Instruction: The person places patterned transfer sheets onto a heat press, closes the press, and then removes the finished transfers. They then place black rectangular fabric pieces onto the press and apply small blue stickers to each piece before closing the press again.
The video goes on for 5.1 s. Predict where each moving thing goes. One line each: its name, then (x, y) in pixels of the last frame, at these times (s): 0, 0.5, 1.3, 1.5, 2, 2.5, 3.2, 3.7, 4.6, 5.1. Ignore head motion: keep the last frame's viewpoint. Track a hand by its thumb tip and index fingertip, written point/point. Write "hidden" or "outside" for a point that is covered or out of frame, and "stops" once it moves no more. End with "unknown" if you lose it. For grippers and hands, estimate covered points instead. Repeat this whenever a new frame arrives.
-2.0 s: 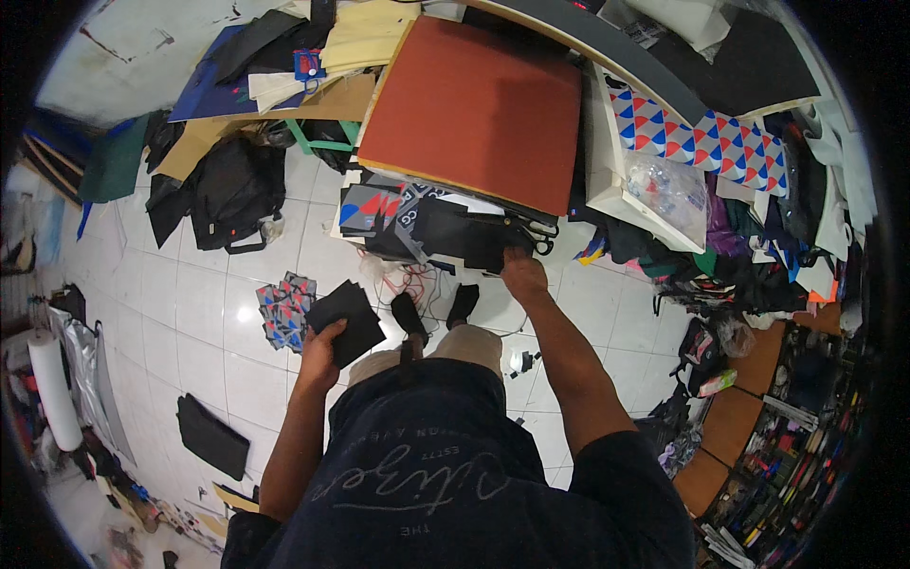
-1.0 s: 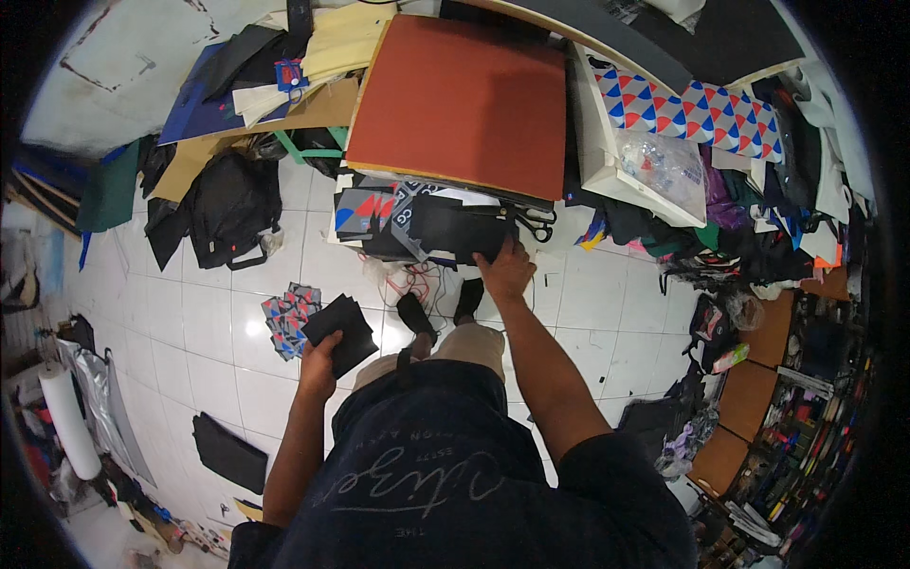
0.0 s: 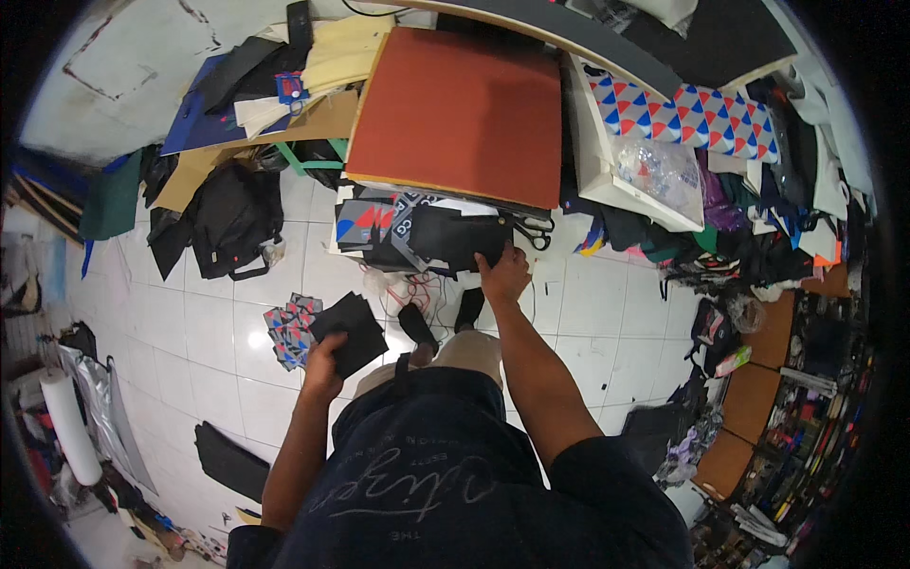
black fabric square: hidden (394, 270) (405, 137) (412, 142) (404, 143) (398, 136) stops
black fabric square: hidden hidden hidden hidden hidden hidden (405, 223) (460, 148) stops
black fabric square: (350, 333) (389, 307) (346, 281) (337, 278) (330, 256) (334, 252) (391, 255) (377, 265) (379, 270) (365, 247)
left hand: (343, 335)/(344, 325) (379, 286)/(379, 275) (337, 286)/(336, 279) (329, 280)/(328, 273) (320, 256)/(324, 251) (326, 250)/(330, 246) (377, 229)/(378, 224) (360, 259)/(364, 254) (363, 267)/(365, 263) (381, 232)/(378, 225)
right hand: (478, 256)/(510, 242) (413, 282)/(424, 282) (423, 135)/(429, 142) (423, 129)/(428, 127) (414, 127)/(409, 118) (407, 112)/(411, 98) (436, 218)/(439, 218) (474, 133)/(476, 120) (476, 136)/(478, 112) (422, 227)/(433, 223)

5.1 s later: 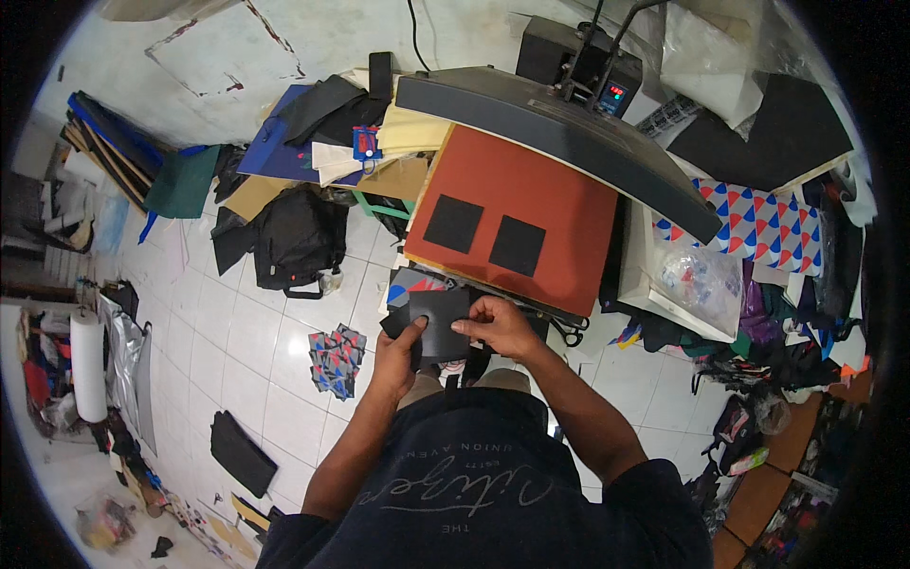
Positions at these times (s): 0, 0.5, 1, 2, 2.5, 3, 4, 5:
black fabric square: (439, 321) (489, 313) (576, 266) (572, 269) stops
black fabric square: hidden hidden hidden hidden hidden (460, 322) (479, 168) (473, 164)
black fabric square: (407, 330) (436, 336) (426, 346) (429, 343) (435, 343) (428, 323) (382, 363) (405, 318)
left hand: (423, 322)/(422, 312) (433, 325)/(434, 316) (418, 336)/(420, 329) (422, 334)/(424, 327) (429, 333)/(432, 326) (439, 319)/(439, 309) (376, 357)/(376, 351) (393, 315)/(395, 308)
right hand: (459, 323)/(471, 319) (516, 308)/(515, 314) (588, 279)/(588, 267) (582, 282)/(593, 272) (581, 281)/(590, 271) (475, 335)/(485, 330) (495, 170)/(505, 168) (429, 313)/(437, 314)

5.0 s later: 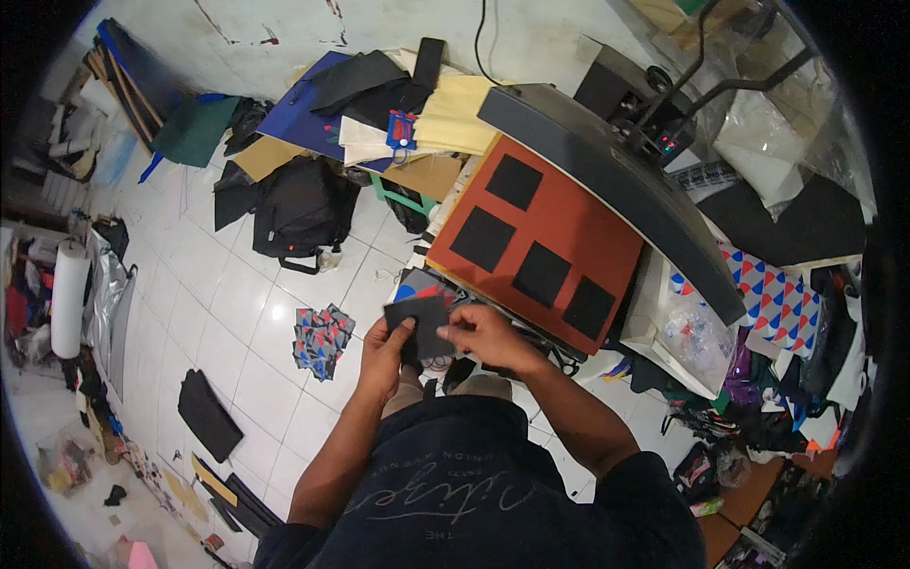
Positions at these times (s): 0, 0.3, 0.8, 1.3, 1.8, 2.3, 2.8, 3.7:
black fabric square: (419, 327) (559, 210) (560, 212) (561, 212) stops
black fabric square: hidden hidden hidden hidden hidden hidden (516, 353) (528, 335)
left hand: (408, 322)/(410, 314) (392, 340)/(393, 333) (363, 402)/(360, 399) (359, 408)/(357, 407) (355, 409)/(353, 407) (351, 386)/(349, 386) (349, 391)/(352, 390) (488, 356)/(487, 341)
right hand: (446, 327)/(451, 329) (571, 222)/(570, 234) (575, 223)/(583, 227) (574, 221)/(583, 225) (570, 235)/(581, 244) (505, 379)/(519, 356) (525, 371)/(533, 360) (551, 349)/(551, 349)

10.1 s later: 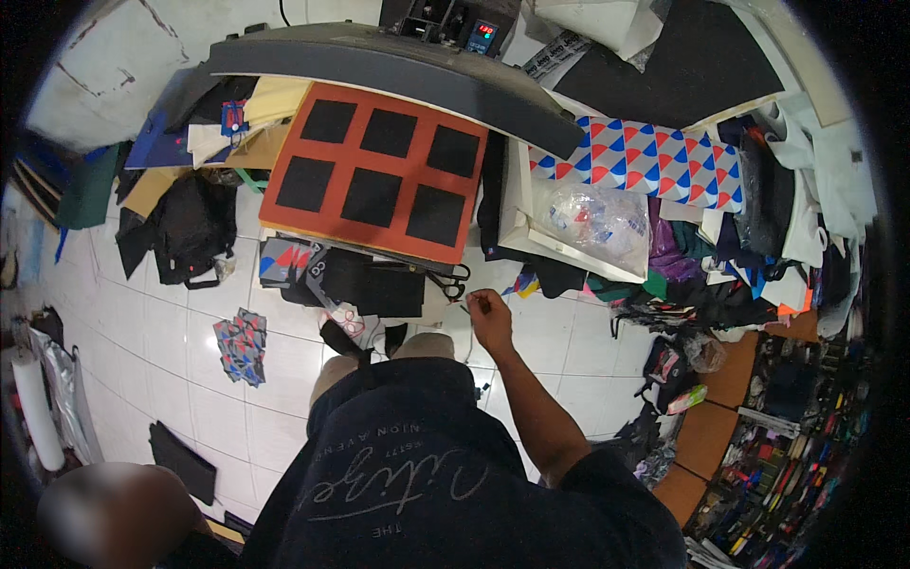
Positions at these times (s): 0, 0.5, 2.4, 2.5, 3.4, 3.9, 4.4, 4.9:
small blue sticker: hidden hidden hidden hidden (546, 216) (576, 206) (482, 229) (330, 276)
right hand: (470, 298)/(472, 297) (468, 294)/(472, 294) (571, 255)/(573, 255) (580, 242)/(582, 242) (550, 225)/(554, 217) (581, 204)/(577, 206) (450, 291)/(450, 278) (341, 290)/(341, 276)

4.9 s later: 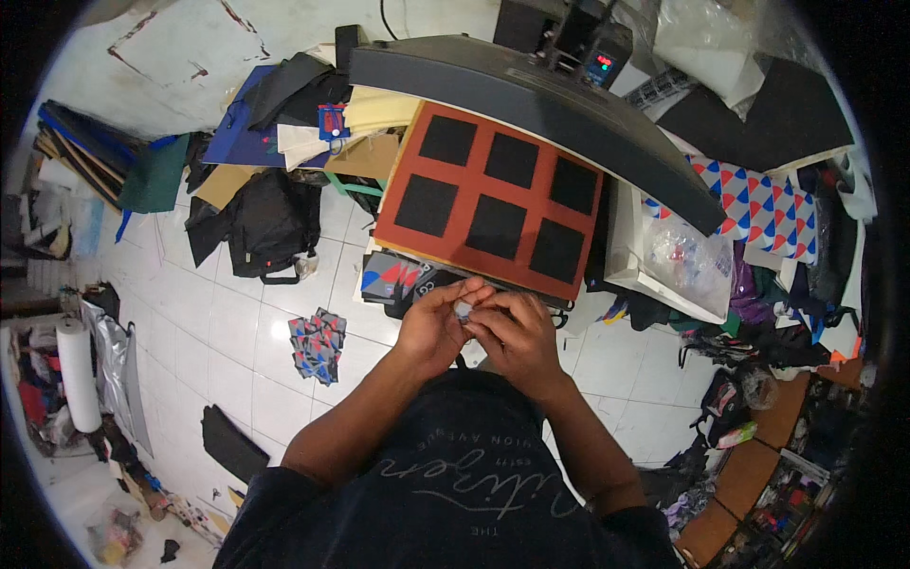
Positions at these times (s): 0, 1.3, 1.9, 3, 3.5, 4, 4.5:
small blue sticker: (464, 312) (406, 302) (402, 286) (447, 225) stops
left hand: (454, 283)/(479, 282) (395, 298)/(400, 288) (393, 296)/(400, 287) (374, 292)/(375, 292) (379, 293)/(380, 291) stops
right hand: (476, 328)/(479, 315) (409, 304)/(416, 290) (406, 290)/(412, 290) (448, 225)/(461, 226) stops

